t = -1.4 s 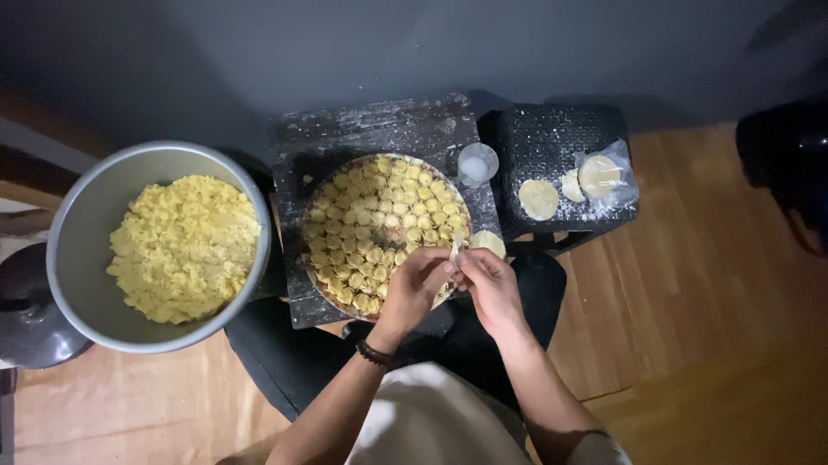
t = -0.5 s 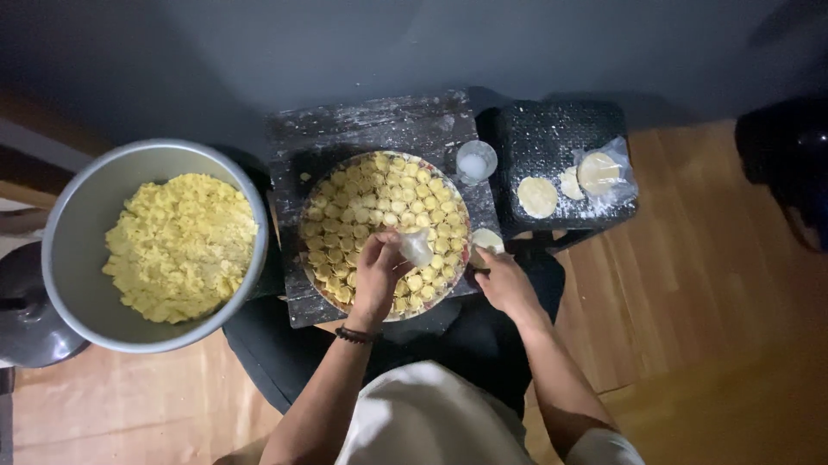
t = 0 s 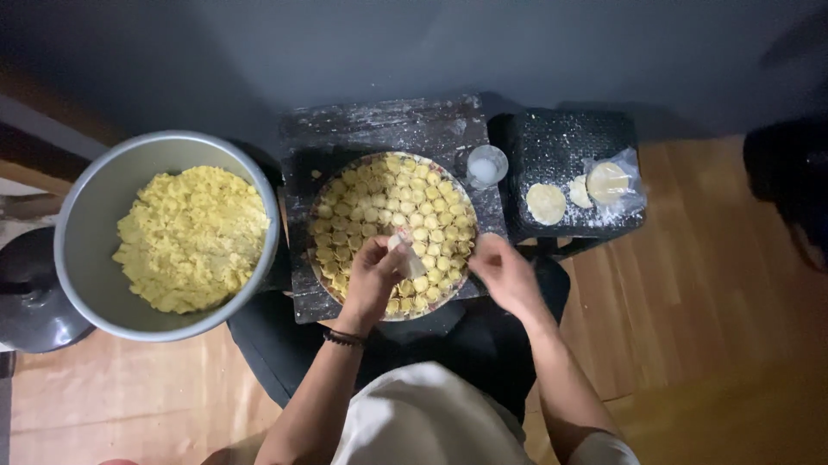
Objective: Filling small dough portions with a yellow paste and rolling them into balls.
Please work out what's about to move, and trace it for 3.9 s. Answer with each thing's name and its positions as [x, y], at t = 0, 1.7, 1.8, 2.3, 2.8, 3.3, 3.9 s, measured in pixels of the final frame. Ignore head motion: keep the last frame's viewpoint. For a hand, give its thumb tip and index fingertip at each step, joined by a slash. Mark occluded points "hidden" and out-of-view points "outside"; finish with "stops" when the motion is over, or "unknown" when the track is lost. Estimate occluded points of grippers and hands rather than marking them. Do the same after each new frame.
round dough wrapper: [406, 257] [382, 256] [382, 256] [382, 255] [383, 258] [392, 258] [402, 248]
left hand: [405, 245]/[399, 245] [381, 248]/[377, 241] [380, 243]/[377, 238] [385, 243]/[381, 236] [385, 251]/[385, 237] [387, 250]/[392, 241] [396, 246]/[401, 235]
right hand: [462, 264]/[480, 251] [511, 303]/[507, 265] [519, 357]/[514, 309] unknown

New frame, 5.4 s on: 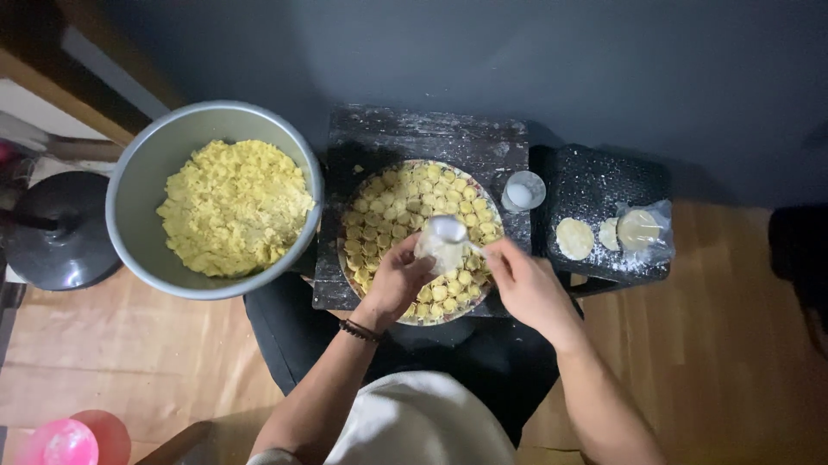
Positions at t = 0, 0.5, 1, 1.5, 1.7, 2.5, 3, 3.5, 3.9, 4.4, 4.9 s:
round dough wrapper: [439, 249] [439, 250] [429, 247] [426, 241] [426, 242] [419, 236] [438, 242] [446, 276] [443, 265] [434, 249] [429, 245]
metal spoon: [455, 235] [440, 245] [439, 239] [453, 233] [460, 227] [470, 230] [478, 215] [442, 221] [448, 217] [461, 243] [469, 228]
left hand: [438, 259]/[441, 232] [439, 262]/[440, 234] [424, 251]/[432, 224] [420, 249]/[425, 222] [421, 250]/[425, 223] [417, 247]/[416, 219] [437, 257]/[433, 227] [420, 252]/[453, 248] [441, 264]/[452, 253] [432, 262]/[439, 233] [427, 263]/[430, 233]
right hand: [488, 263]/[479, 260] [476, 271]/[469, 267] [480, 268]/[464, 251] [487, 271]/[478, 255] [491, 269]/[482, 254] [493, 271]/[486, 254] [440, 259]/[448, 253] [451, 268]/[457, 266] [467, 252]/[473, 245] [480, 263]/[479, 257] [478, 268]/[473, 269]

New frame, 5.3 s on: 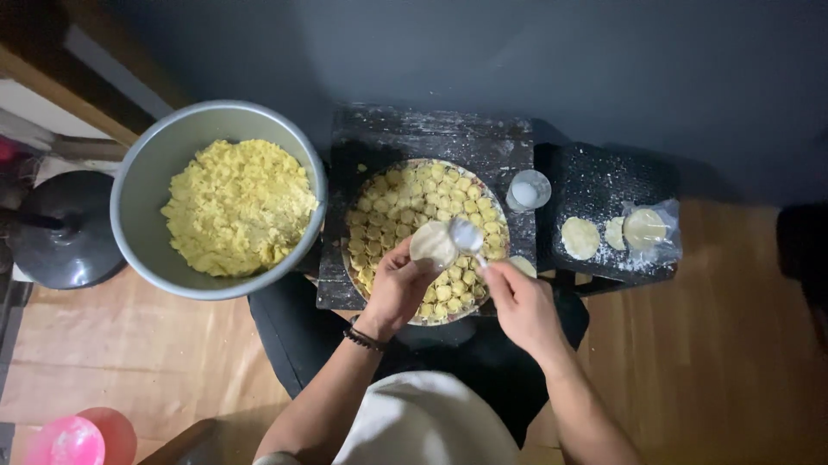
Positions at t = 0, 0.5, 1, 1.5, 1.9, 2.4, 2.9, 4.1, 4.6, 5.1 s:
round dough wrapper: [433, 245] [435, 248] [438, 250] [442, 258] [445, 261] [423, 252] [429, 258] [329, 263] [197, 216] [181, 209]
metal spoon: [470, 242] [474, 245] [478, 243] [454, 241] [529, 200] [526, 194] stops
left hand: [436, 262]/[435, 231] [433, 267]/[437, 233] [436, 265]/[439, 231] [444, 271]/[450, 244] [441, 274]/[445, 240] [420, 267]/[425, 232] [432, 268]/[434, 234] [330, 261]/[339, 249] [187, 217]/[193, 195] [169, 210]/[170, 188]
right hand: [484, 276]/[478, 273] [499, 277]/[485, 276] [496, 280]/[482, 281] [479, 270]/[467, 270] [539, 217]/[531, 210] [492, 244]/[487, 231] [443, 255]/[444, 258] [321, 264]/[328, 241] [298, 210]/[298, 211] [261, 231]/[261, 230]

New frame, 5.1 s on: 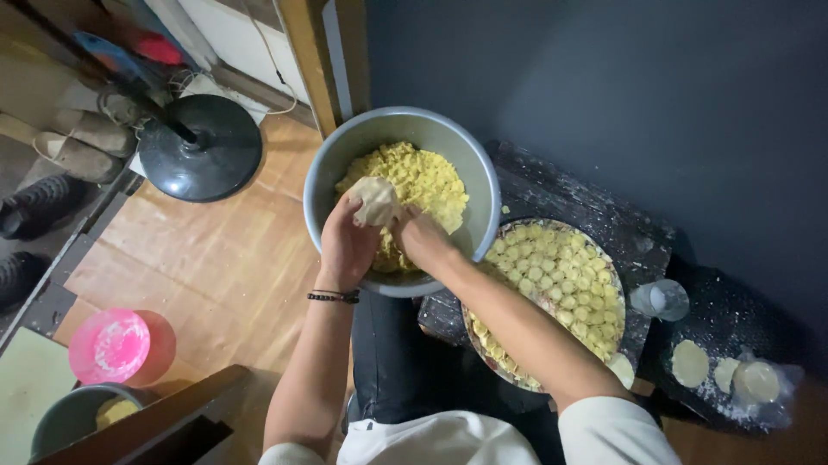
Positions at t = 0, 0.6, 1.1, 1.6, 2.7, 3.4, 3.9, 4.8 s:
round dough wrapper: [373, 201] [370, 204] [373, 206] [373, 204] [381, 207] [501, 272] [550, 306] [578, 313]
left hand: [367, 200]/[369, 179] [364, 200]/[366, 181] [367, 202]/[367, 184] [368, 201]/[369, 184] [376, 203]/[376, 185] [497, 266]/[500, 253] [551, 303]/[553, 291] [580, 307]/[583, 294]
right hand: [401, 237]/[400, 235] [409, 243]/[401, 226] [411, 224]/[406, 219] [411, 224]/[402, 213] [443, 200]/[448, 207] [561, 332]/[554, 337] [620, 369]/[609, 373] [650, 354]/[632, 376]

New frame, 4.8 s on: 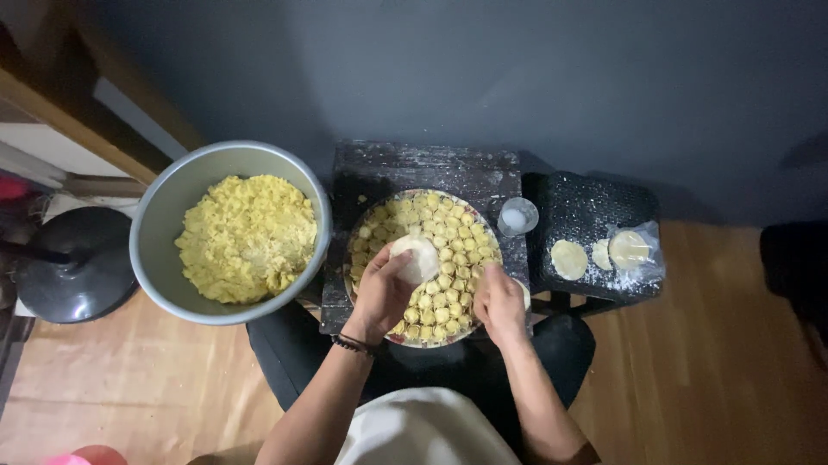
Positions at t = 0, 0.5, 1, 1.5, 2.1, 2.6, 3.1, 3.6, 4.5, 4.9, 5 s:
round dough wrapper: [414, 260] [429, 257] [437, 260] [435, 269] [417, 268] [432, 261] [429, 260] [433, 254] [438, 255] stops
small portion of yellow paste: hidden hidden hidden hidden hidden hidden hidden [459, 256] [435, 257] stops
left hand: [412, 254]/[413, 242] [423, 254]/[428, 238] [437, 263]/[440, 240] [431, 259]/[436, 248] [412, 259]/[417, 252] [422, 242]/[433, 236] [417, 245]/[428, 238] [424, 249]/[432, 238] [446, 255]/[449, 251] stops
right hand: [490, 267]/[482, 293] [501, 262]/[492, 289] [485, 263]/[481, 277] [476, 272]/[469, 269] [469, 274]/[460, 273] [491, 260]/[476, 262] [494, 248]/[490, 278] [460, 261]/[456, 255] [446, 274]/[446, 250] [456, 266]/[457, 254] [452, 267]/[453, 259]

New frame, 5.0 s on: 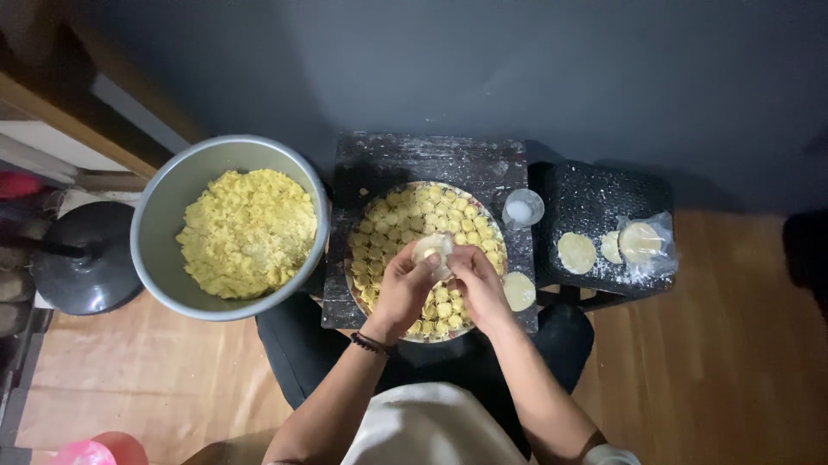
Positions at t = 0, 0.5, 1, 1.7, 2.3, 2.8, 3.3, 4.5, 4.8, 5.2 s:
round dough wrapper: [433, 254] [435, 256] [428, 262] [433, 265] [438, 269] [439, 266] [436, 272] [451, 268] [448, 276] [441, 285]
small portion of yellow paste: [430, 254] [430, 258] [428, 262] [426, 260] [438, 268] [439, 265] [435, 267] [449, 269] [448, 276] [441, 285]
left hand: [439, 255]/[440, 239] [435, 255]/[438, 245] [437, 261]/[437, 252] [432, 256]/[433, 253] [449, 280]/[450, 256] [447, 272]/[447, 256] [440, 268]/[442, 254] [456, 290]/[452, 258] [464, 297]/[450, 263] [478, 295]/[471, 274]
right hand: [448, 260]/[450, 252] [444, 263]/[446, 259] [440, 272]/[439, 256] [454, 274]/[454, 258] [451, 274]/[452, 265] [451, 275]/[449, 265] [456, 277]/[453, 263] [464, 273]/[467, 261] [467, 277]/[464, 267] [459, 287]/[446, 266]

